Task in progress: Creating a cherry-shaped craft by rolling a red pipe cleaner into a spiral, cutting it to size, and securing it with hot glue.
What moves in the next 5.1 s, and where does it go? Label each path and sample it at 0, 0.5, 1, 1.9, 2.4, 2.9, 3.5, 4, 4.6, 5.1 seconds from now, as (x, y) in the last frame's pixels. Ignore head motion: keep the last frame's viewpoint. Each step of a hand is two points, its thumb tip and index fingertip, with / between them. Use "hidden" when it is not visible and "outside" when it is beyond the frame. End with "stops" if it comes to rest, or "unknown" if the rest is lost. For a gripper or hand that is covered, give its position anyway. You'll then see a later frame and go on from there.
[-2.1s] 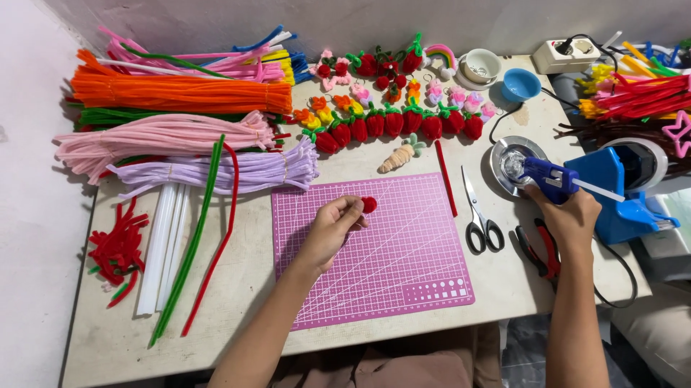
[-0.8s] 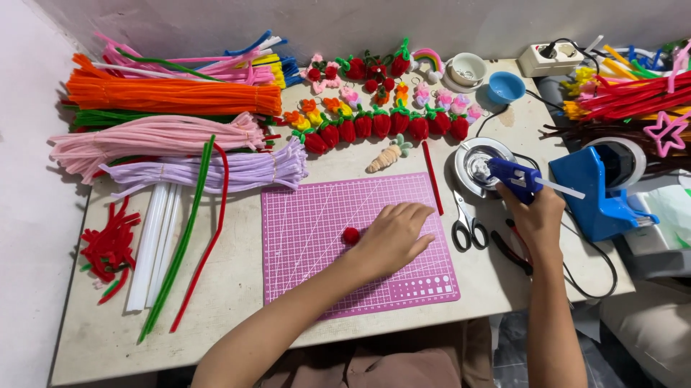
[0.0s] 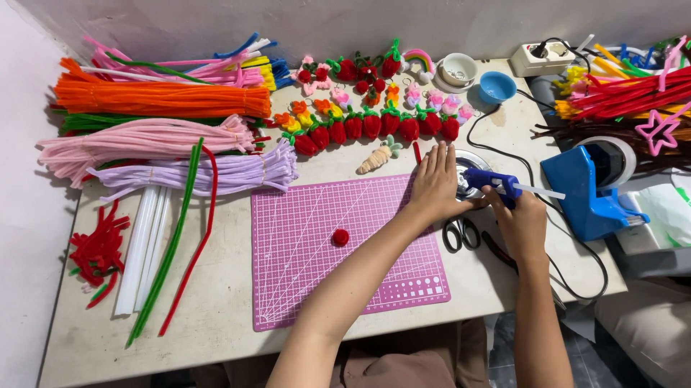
red pipe cleaner spiral: (340, 237) (340, 237) (340, 237) (340, 237) (340, 237) (340, 237) (340, 237) (340, 237) (340, 236) (355, 232)
blue hot glue gun: (493, 183) (492, 183) (494, 183) (503, 181) (506, 181) (567, 169) (547, 179) (551, 180) (571, 213) (422, 230)
round metal ashtray: (465, 176) (465, 177) (465, 178) (466, 177) (468, 177) (471, 179) (490, 176) stops
left hand: (478, 208)/(452, 147) (476, 213)/(454, 149) (476, 215)/(456, 150) (484, 216)/(458, 150) (487, 212)/(457, 150) (484, 214)/(457, 147) (498, 207)/(478, 140) (441, 196)/(441, 164) (340, 252)/(348, 224) (356, 243)/(361, 227)
right hand: (482, 186)/(500, 206) (484, 185)/(504, 211) (487, 184)/(503, 212) (503, 177)/(511, 213) (506, 181)/(518, 217) (569, 172)/(551, 189) (538, 185)/(536, 187) (518, 182)/(552, 172) (535, 197)/(547, 199) (403, 232)/(405, 221)

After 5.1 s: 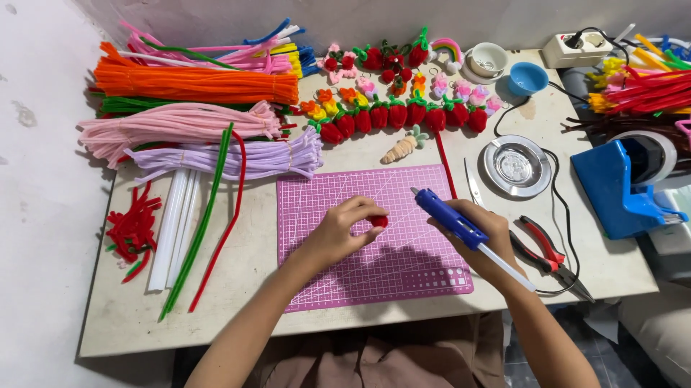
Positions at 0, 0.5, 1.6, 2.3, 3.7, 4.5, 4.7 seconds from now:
red pipe cleaner spiral: (379, 221) (404, 226) (401, 234) (390, 228) (384, 228) stops
blue hot glue gun: (451, 220) (453, 212) (448, 209) (449, 218) (436, 244) (434, 246) (444, 242)
left hand: (382, 231)/(387, 215) (403, 238)/(401, 209) (400, 230)/(400, 232) (384, 227)/(386, 227) (373, 232)/(375, 228) stops
right hand: (432, 221)/(434, 210) (414, 229)/(420, 222) (402, 230)/(412, 221) (429, 233)/(420, 229) (418, 257)/(422, 262) (415, 256)/(423, 264) (428, 259)/(423, 249)

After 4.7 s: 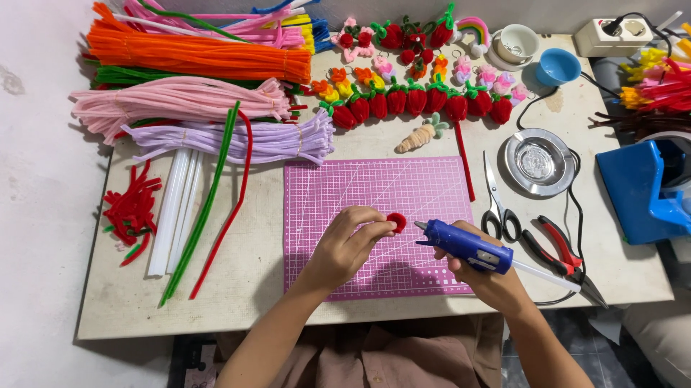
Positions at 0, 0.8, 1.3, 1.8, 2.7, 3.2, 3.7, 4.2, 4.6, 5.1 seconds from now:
red pipe cleaner spiral: (396, 223) (398, 222) (384, 212) (398, 220) (393, 220) stops
blue hot glue gun: (469, 247) (571, 157) (565, 164) (572, 167) stops
left hand: (389, 230)/(391, 226) (392, 236)/(392, 220) (377, 213)/(382, 209) (389, 216)/(395, 216) (391, 220)/(393, 220) (390, 226)/(390, 227) (387, 224)/(391, 223) (390, 226)/(392, 226) (387, 227)/(391, 230) (389, 225)/(392, 223)
right hand: (447, 262)/(438, 248) (557, 168)/(580, 167) (555, 185)/(584, 168) (426, 241)/(433, 220) (393, 230)/(396, 214) (392, 235)/(395, 220) (397, 241)/(398, 222) (399, 233)/(398, 229) (398, 239)/(399, 218) (397, 237)/(401, 224)

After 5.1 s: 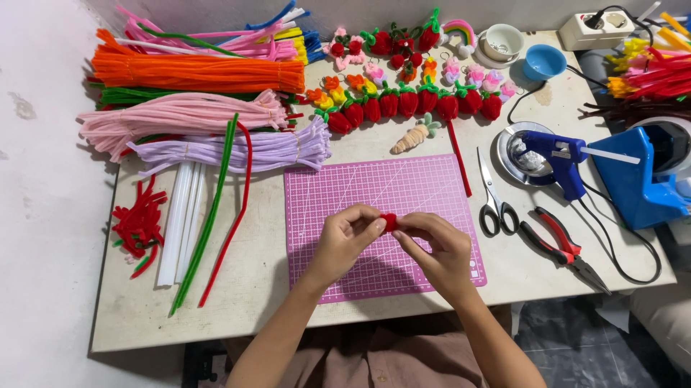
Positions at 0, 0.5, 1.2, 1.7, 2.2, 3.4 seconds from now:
red pipe cleaner spiral: (390, 222) (393, 217) (393, 220) (388, 224) (389, 244) (391, 226)
left hand: (385, 223)/(388, 221) (388, 224)/(389, 220) (390, 226)/(389, 226) (385, 228)/(387, 229) (392, 236)/(392, 241) (389, 227)/(392, 228)
right hand: (394, 234)/(397, 221) (397, 225)/(398, 220) (401, 220)/(401, 223) (398, 224)/(398, 229) (398, 238)/(396, 239) (397, 234)/(397, 226)

